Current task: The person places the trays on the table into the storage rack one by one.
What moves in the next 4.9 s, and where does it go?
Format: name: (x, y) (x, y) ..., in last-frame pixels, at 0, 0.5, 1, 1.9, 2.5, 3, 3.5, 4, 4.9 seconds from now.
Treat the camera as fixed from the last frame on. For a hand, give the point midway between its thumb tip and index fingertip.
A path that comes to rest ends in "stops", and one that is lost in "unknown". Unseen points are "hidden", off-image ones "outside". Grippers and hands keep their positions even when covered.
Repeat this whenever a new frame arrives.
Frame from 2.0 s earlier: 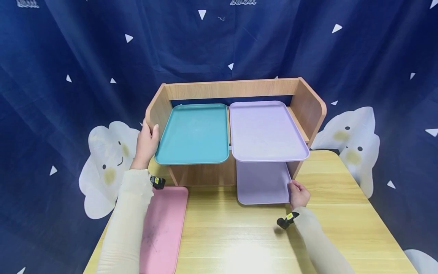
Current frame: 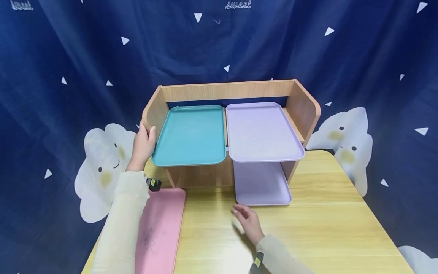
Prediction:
pink plastic tray: (157, 232) (157, 232) (157, 232) (158, 230) (164, 233) (175, 233) (191, 228) (211, 210) (207, 185)
right hand: (233, 210) (203, 223) (181, 234) (177, 245) (193, 235) (203, 226) (219, 218) (241, 203) (233, 186)

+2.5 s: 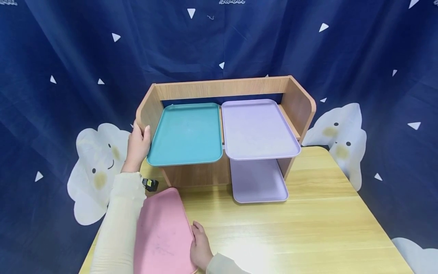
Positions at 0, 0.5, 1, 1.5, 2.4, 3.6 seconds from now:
pink plastic tray: (161, 234) (171, 233) (188, 228) (208, 209) (204, 184) (196, 181)
right hand: (190, 234) (200, 225) (216, 216) (238, 201) (230, 184) (219, 182)

